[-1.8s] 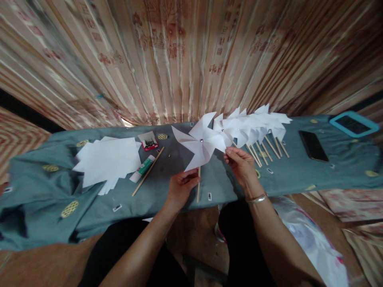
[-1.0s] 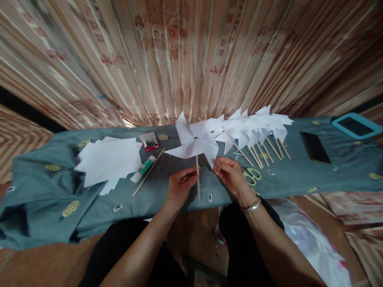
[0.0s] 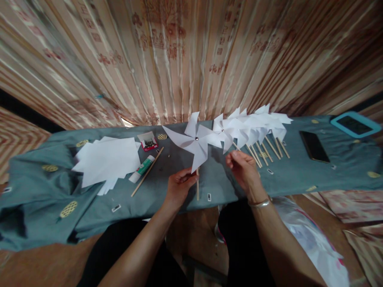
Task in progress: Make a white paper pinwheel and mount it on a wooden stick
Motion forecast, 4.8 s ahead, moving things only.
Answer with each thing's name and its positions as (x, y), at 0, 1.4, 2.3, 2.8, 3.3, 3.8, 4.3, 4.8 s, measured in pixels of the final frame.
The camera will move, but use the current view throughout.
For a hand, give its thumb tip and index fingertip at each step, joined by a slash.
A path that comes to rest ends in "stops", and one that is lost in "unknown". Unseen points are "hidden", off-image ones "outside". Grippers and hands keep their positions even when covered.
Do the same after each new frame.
white paper pinwheel on a wooden stick: (197, 140) (199, 141) (201, 140) (200, 139) (190, 131) (219, 122) (217, 129) (216, 131)
left hand: (201, 176)/(198, 170) (201, 178)/(198, 171) (205, 178)/(202, 171) (207, 178)/(204, 172) (202, 170)/(199, 164) (201, 171)/(196, 162) (196, 174)/(192, 165) (191, 178)/(187, 169)
right hand: (230, 152)/(228, 157) (228, 153)/(227, 160) (212, 165)/(209, 169) (203, 171)/(204, 177) (195, 182)/(198, 187) (224, 164)/(224, 170) (223, 159)/(228, 168) (229, 161)/(231, 163)

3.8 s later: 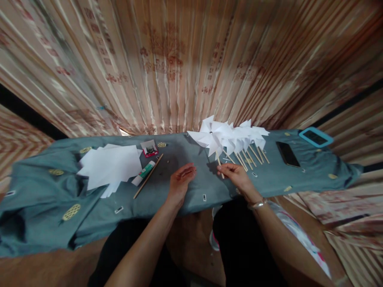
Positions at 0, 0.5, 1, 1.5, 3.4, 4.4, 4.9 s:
square white paper sheet: (113, 165) (113, 165) (113, 165) (113, 165) (112, 167) (116, 163) (158, 162)
left hand: (198, 172)/(194, 165) (195, 174)/(190, 168) (190, 178)/(186, 171) (182, 186)/(181, 181) unknown
right hand: (216, 167)/(217, 173) (216, 164)/(220, 173) (221, 166)/(223, 168) (193, 175)/(190, 175) (94, 196)/(102, 192) (106, 176)/(114, 175) (167, 163)/(173, 165)

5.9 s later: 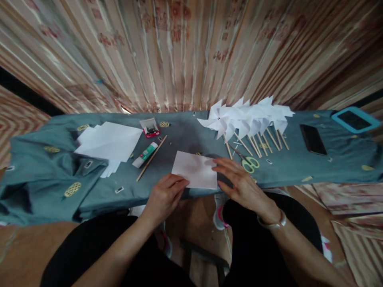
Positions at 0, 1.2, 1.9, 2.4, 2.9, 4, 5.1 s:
square white paper sheet: (195, 170) (182, 168) (183, 168) (185, 166) (186, 165) (186, 165) (190, 165)
left hand: (183, 186)/(190, 182) (194, 197)/(193, 178) (193, 198)/(192, 178) (192, 197)/(191, 176) (190, 196)/(191, 176) (187, 197)/(191, 176) (179, 195)/(184, 179)
right hand: (219, 180)/(211, 170) (192, 157)/(191, 158) (191, 157)/(190, 152) (192, 170)/(205, 148) (212, 159)/(224, 144) (204, 162)/(213, 145) (226, 157)/(224, 144)

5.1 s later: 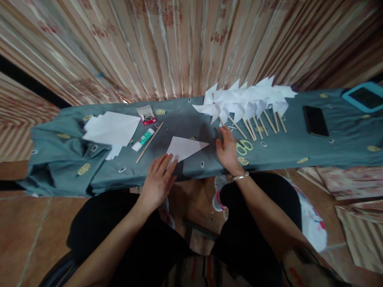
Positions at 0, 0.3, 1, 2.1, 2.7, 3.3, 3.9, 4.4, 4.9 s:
square white paper sheet: (183, 148) (190, 145) (194, 151) (199, 173) (191, 149) (190, 148) (195, 149) (194, 154) (191, 154)
left hand: (173, 174)/(177, 160) (188, 156)/(188, 149) (188, 146)/(189, 149) (204, 156)/(202, 162) (184, 136)/(185, 141) (176, 138)/(181, 138) (189, 150)/(200, 133) (177, 161)/(184, 162) (174, 166)/(182, 164)
right hand: (218, 141)/(217, 128) (216, 137)/(216, 126) (204, 137)/(202, 140) (202, 140)/(202, 143) (211, 139)/(209, 132) (204, 145)/(200, 145) (204, 145)/(201, 141) (216, 149)/(210, 146) (206, 163)/(197, 160)

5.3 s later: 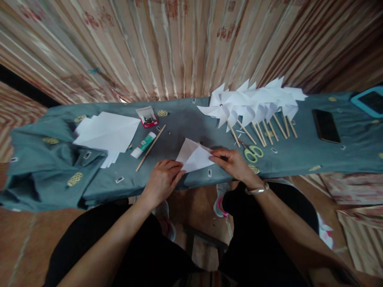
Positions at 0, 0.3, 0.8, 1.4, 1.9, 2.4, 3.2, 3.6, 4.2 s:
left hand: (184, 171)/(185, 172) (181, 165)/(182, 170) (178, 161)/(175, 167) (197, 178)/(196, 160) (200, 182)/(195, 160) (202, 184)/(194, 160) (198, 183)/(196, 160) (197, 182)/(199, 162) (182, 186)/(186, 166)
right hand: (210, 158)/(208, 160) (205, 152)/(203, 155) (202, 147)/(201, 150) (202, 147)/(202, 150) (201, 147)/(201, 150) (197, 156)/(202, 139) (218, 153)/(223, 137) (210, 155)/(216, 138) (211, 157)/(215, 142)

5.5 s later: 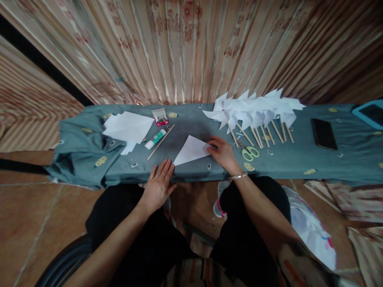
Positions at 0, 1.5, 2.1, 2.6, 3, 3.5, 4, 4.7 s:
square white paper sheet: (191, 150) (192, 146) (205, 136) (200, 118) (187, 104) (183, 103) (195, 107) (199, 108)
scissors with light green handles: (247, 150) (247, 150) (249, 150) (248, 160) (223, 165) (208, 155) (207, 153) (208, 151)
left hand: (174, 183)/(174, 165) (176, 155)/(172, 146) (198, 145)/(195, 143) (200, 131)/(197, 128) (195, 121)/(190, 119) (191, 119)/(186, 116) (200, 126)/(196, 124) (202, 127)/(199, 126)
right hand: (208, 149)/(206, 145) (216, 147)/(215, 147) (247, 150)/(245, 145) (251, 165)/(251, 160) (228, 173)/(223, 162) (208, 157)/(203, 152) stops

